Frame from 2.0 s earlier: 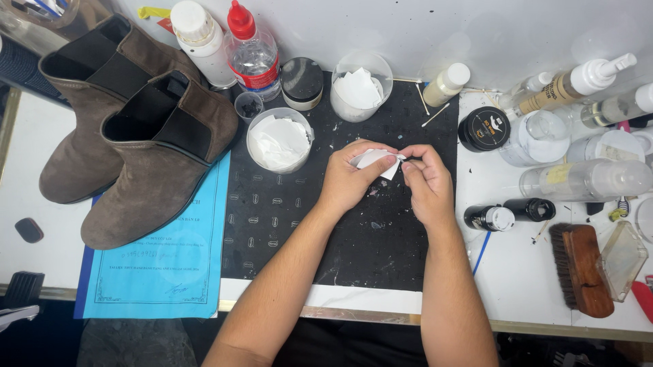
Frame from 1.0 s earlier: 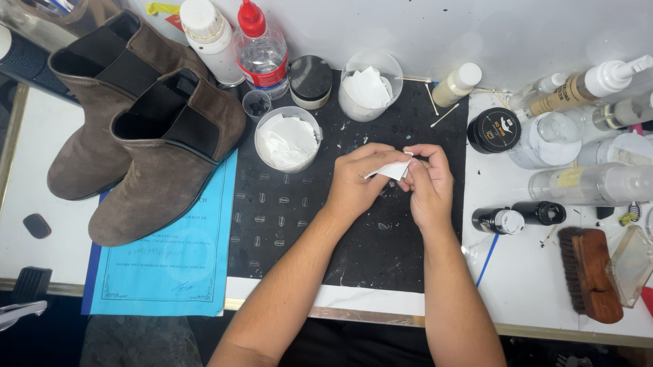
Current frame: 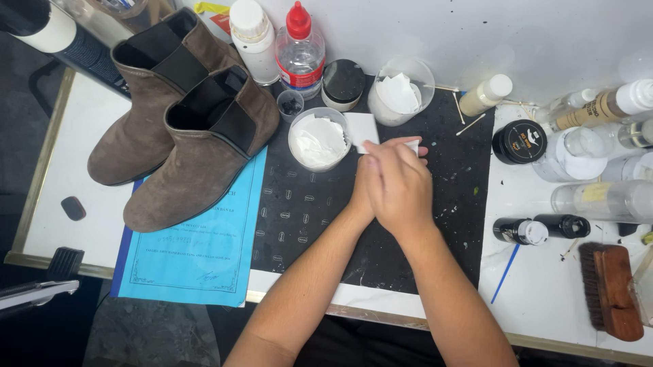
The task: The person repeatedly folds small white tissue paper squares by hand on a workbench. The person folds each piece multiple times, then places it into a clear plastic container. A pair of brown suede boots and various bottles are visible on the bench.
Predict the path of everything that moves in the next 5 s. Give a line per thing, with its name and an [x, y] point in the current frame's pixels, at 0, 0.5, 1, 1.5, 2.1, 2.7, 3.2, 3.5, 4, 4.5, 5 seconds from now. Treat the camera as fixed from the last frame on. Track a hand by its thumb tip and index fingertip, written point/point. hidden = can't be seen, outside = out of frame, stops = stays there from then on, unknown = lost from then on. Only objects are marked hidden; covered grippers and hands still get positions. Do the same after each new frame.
white tissue square: [361, 131] [336, 131] [336, 131] [336, 131] [336, 131] [336, 131] [336, 131] [336, 131] hidden hidden hidden
white tissue square: [411, 148] [403, 161] [411, 168] [407, 167] [405, 172] [422, 186] [413, 153] [418, 151] [332, 126] [322, 134] [322, 134]
left hand: [412, 155]/[419, 145] [422, 161]/[421, 150] [431, 170]/[430, 156] [427, 165]/[421, 157] [426, 170]/[427, 159] [428, 181]/[438, 167] [414, 145]/[412, 143] [410, 145]/[411, 143] [408, 153]/[413, 145] [415, 152]/[413, 142] [420, 153]/[417, 141]
right hand: [376, 158]/[379, 141] [439, 166]/[440, 145] [439, 172]/[433, 164] [441, 172]/[436, 165] [432, 173]/[430, 166] [442, 169]/[433, 162] [441, 169]/[437, 155] [442, 164]/[435, 158] [338, 158]/[333, 138] [439, 162]/[439, 138] [433, 167]/[426, 159]

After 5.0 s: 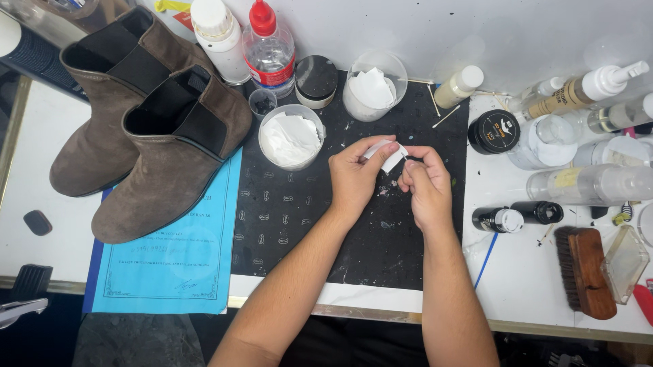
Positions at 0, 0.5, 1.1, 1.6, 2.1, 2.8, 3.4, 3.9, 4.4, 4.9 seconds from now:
white tissue square: [388, 155] [384, 160] [386, 166] [395, 172] [314, 148] [311, 139] [294, 139] [281, 138] stops
left hand: [395, 148]/[392, 136] [399, 155]/[395, 139] [402, 159]/[398, 149] [400, 170]/[403, 158] [306, 145]/[313, 137] [312, 155]/[293, 150] [289, 151]/[293, 138] [359, 85]/[362, 81] [376, 87]/[391, 87] [374, 90]/[378, 85]
right hand: [410, 161]/[403, 154] [409, 165]/[403, 155] [409, 165]/[405, 159] [414, 162]/[407, 159] [393, 174]/[391, 173] [397, 177]/[398, 176] [395, 179]/[396, 176] [411, 165]/[411, 164] stops

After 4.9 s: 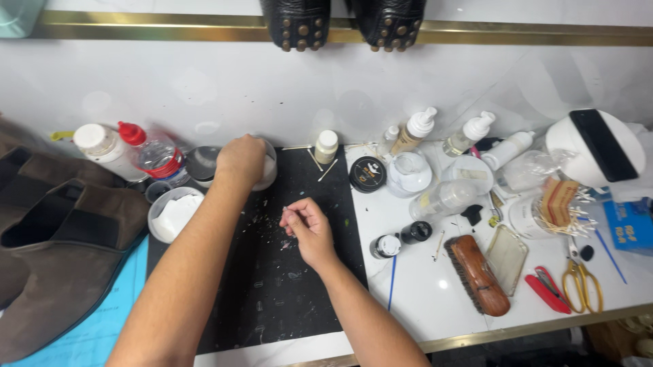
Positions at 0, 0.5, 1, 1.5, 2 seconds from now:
left hand: [252, 163]/[256, 158] [253, 158]/[247, 157] [251, 166]/[259, 158] [240, 151]/[238, 147] [239, 154]/[248, 147]

